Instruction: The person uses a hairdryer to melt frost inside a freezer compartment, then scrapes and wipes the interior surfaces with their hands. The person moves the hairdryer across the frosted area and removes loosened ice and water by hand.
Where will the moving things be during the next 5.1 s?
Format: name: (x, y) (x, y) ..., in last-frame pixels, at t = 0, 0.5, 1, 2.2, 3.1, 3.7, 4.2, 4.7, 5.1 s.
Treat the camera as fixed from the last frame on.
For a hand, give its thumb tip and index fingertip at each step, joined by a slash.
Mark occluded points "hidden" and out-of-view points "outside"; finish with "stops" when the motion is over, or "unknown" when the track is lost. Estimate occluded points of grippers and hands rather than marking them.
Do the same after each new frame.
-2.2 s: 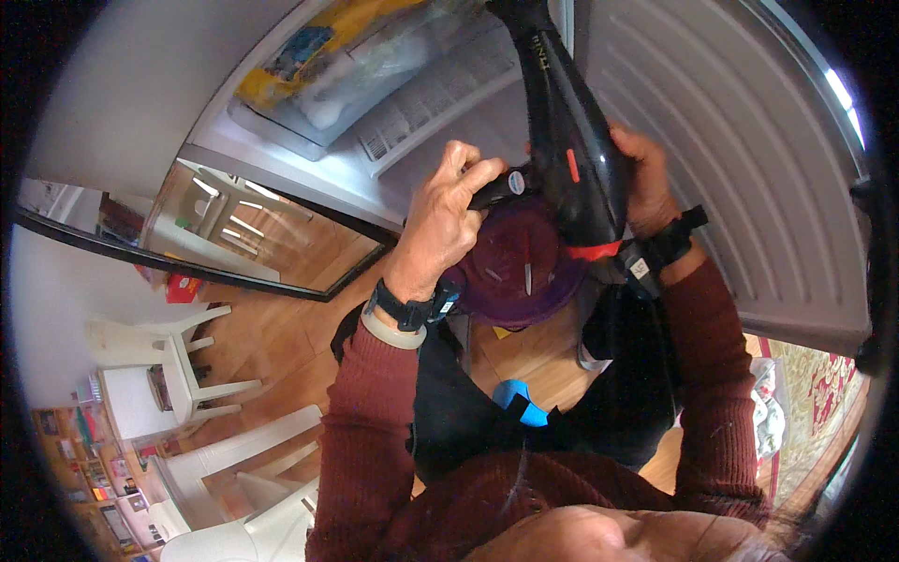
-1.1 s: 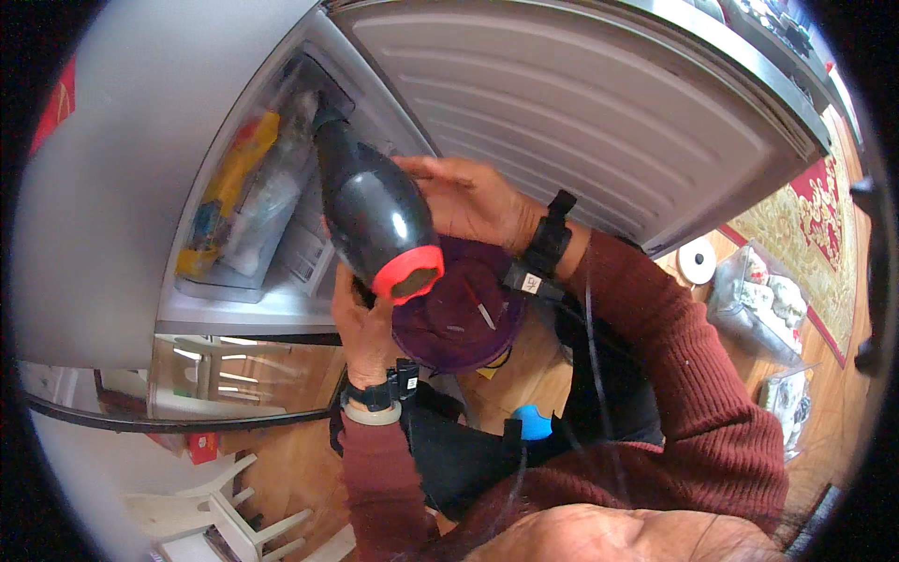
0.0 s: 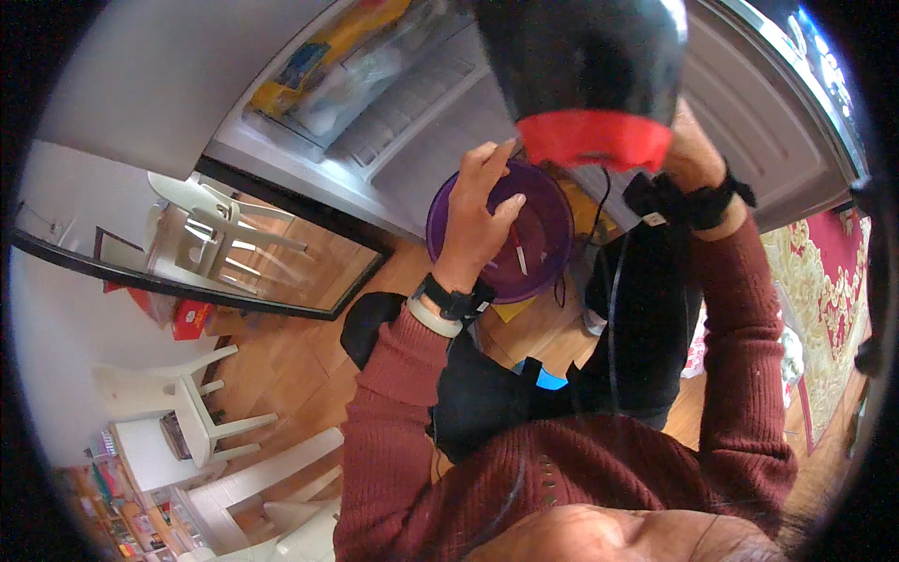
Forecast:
black and red hairdryer: (583, 67) (733, 44) hidden (717, 361) (682, 422) (691, 419) (695, 417) (704, 404) (704, 404)
left hand: (517, 202)/(510, 151) (510, 186)/(506, 138) (485, 182)/(482, 137) (445, 179)/(444, 146) (426, 188)/(426, 159) (413, 203)/(411, 178) (429, 203)/(420, 176) (372, 141)/(357, 135) (356, 132)/(354, 133)
right hand: (535, 79)/(521, 39) (753, 34)/outside unknown

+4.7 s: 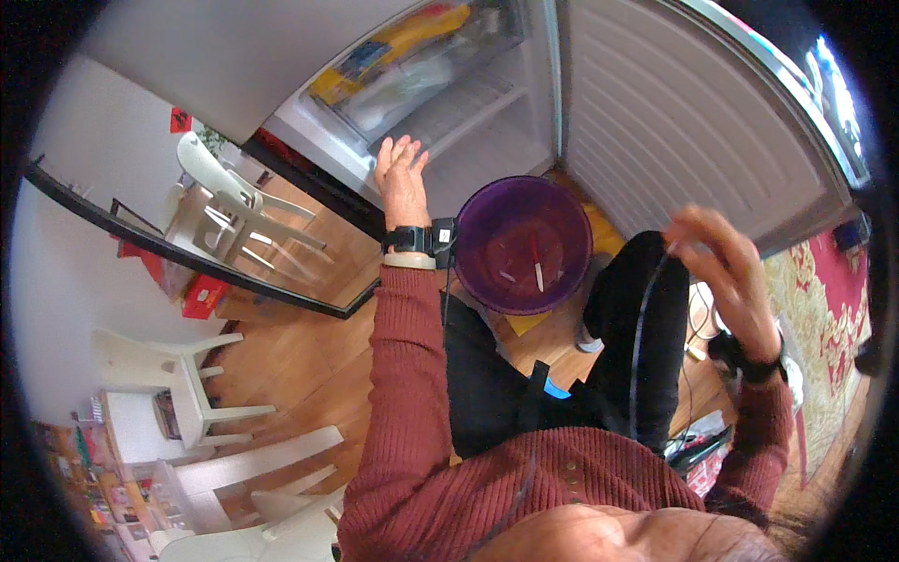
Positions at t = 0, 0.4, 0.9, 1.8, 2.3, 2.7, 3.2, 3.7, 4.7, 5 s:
metal scraper with pale handle: (694, 351) (694, 351) (694, 351) (684, 348) (685, 349) (679, 313) stops
left hand: (406, 145)/(390, 139) (390, 135)/(388, 136) (366, 127)/(369, 111) (353, 139)/(361, 121) (361, 137)/(359, 124) (375, 138)/(375, 140) (379, 133)/(379, 126) (345, 142)/(383, 124) (336, 149)/(383, 137) (341, 146)/(382, 132)
right hand: (689, 252)/(680, 218) (526, 190)/(518, 171) (723, 425)/(722, 418) (684, 360)/(688, 354) (680, 365)/(688, 370) (677, 338)/(679, 340) (478, 108)/(479, 78) (457, 59)/(453, 67) (443, 65)/(434, 77) (440, 68)/(430, 85)

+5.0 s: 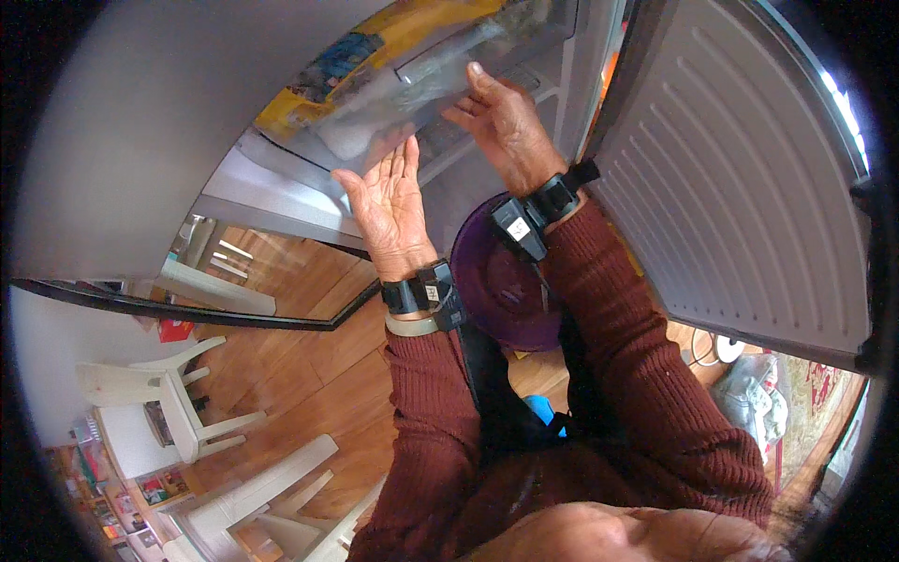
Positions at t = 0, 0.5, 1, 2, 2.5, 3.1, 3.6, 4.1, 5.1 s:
left hand: (331, 175)/(385, 136) (339, 160)/(387, 126) (335, 162)/(378, 129) (294, 189)/(358, 155) (310, 179)/(353, 152) (322, 169)/(379, 137) (346, 156)/(374, 124) (354, 149)/(385, 123) (396, 163)/(407, 151)
right hand: (476, 62)/(456, 80) (465, 26)/(441, 27) (449, 31)/(422, 27) (551, 16)/(563, 18) (559, 35)/(551, 28) (504, 47)/(478, 50) (503, 43)/(484, 52) (501, 40)/(476, 53) (498, 49)/(471, 60)

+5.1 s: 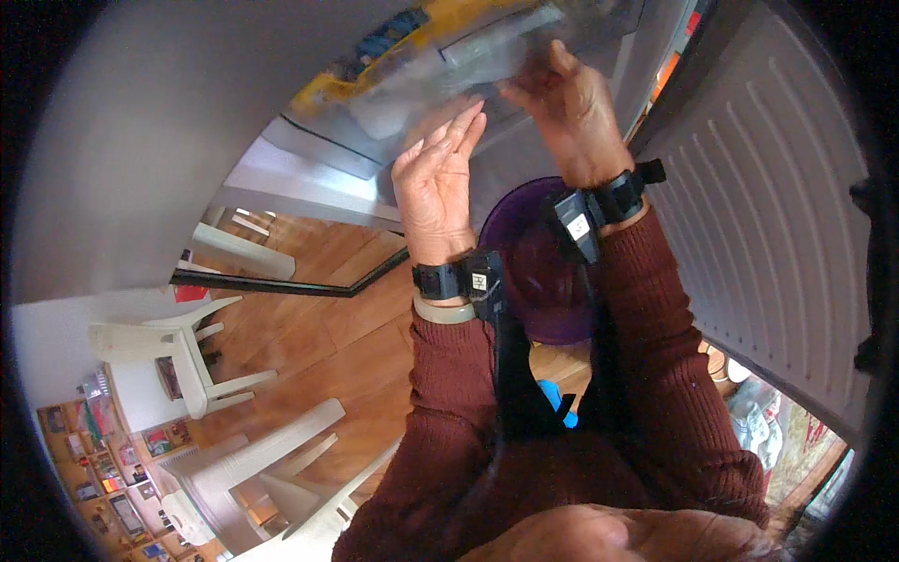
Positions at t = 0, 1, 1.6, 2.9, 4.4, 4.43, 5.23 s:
left hand: (442, 144)/(454, 132) (434, 152)/(442, 122) (435, 155)/(431, 153) (437, 158)/(445, 115) (425, 182)/(418, 135) (426, 182)/(418, 136) (404, 156)/(412, 119)
right hand: (561, 38)/(531, 45) (572, 24)/(540, 36) (583, 31)/(562, 33) (530, 14)/(548, 48) (515, 16)/(549, 47) (518, 16)/(550, 47) (565, 37)/(545, 40)

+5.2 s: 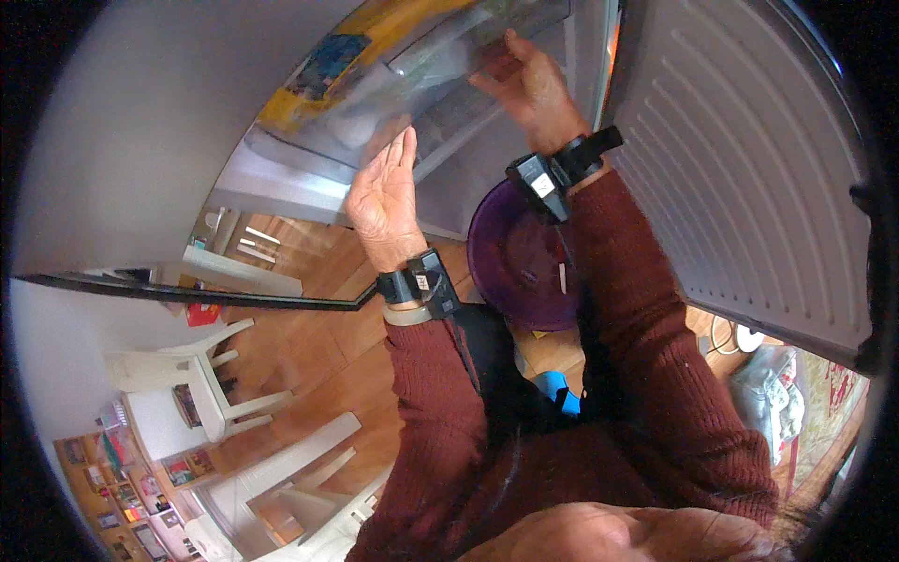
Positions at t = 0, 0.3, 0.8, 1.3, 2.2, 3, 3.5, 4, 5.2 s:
left hand: (374, 160)/(381, 127) (383, 156)/(387, 123) (381, 162)/(387, 136) (375, 165)/(381, 134) (397, 130)/(408, 112) (401, 143)/(405, 125) (402, 146)/(405, 127) (402, 149)/(401, 130) (393, 165)/(393, 140)
right hand: (505, 29)/(490, 36) (498, 24)/(481, 33) (485, 33)/(471, 34) (491, 25)/(475, 31) (513, 61)/(497, 49) (510, 35)/(482, 32) (503, 48)/(474, 32) (492, 49)/(460, 33) (494, 71)/(472, 73)

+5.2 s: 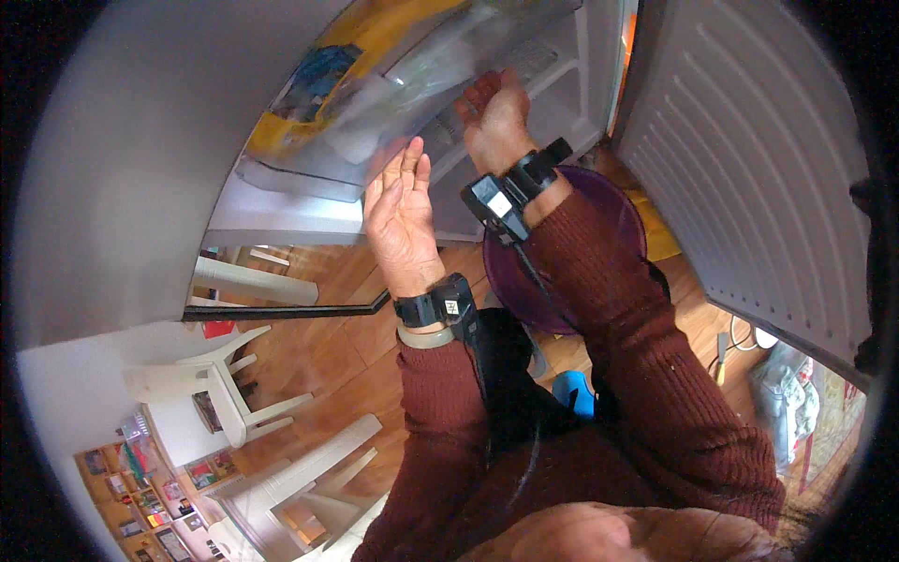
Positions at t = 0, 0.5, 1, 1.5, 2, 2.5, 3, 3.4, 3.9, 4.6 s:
left hand: (396, 178)/(395, 148) (423, 160)/(413, 130) (424, 161)/(425, 132) (419, 163)/(421, 132) (411, 169)/(407, 167) (420, 173)/(409, 132) (411, 170)/(406, 151) (405, 170)/(408, 139) (409, 165)/(414, 148) (416, 158)/(418, 127)
right hand: (500, 66)/(476, 69) (508, 82)/(495, 82) (469, 108)/(452, 108) (466, 97)/(455, 96) (499, 41)/(489, 53) (493, 29)/(474, 49) (488, 30)/(471, 44) (486, 36)/(475, 56) (464, 30)/(453, 46) outside/(410, 10)

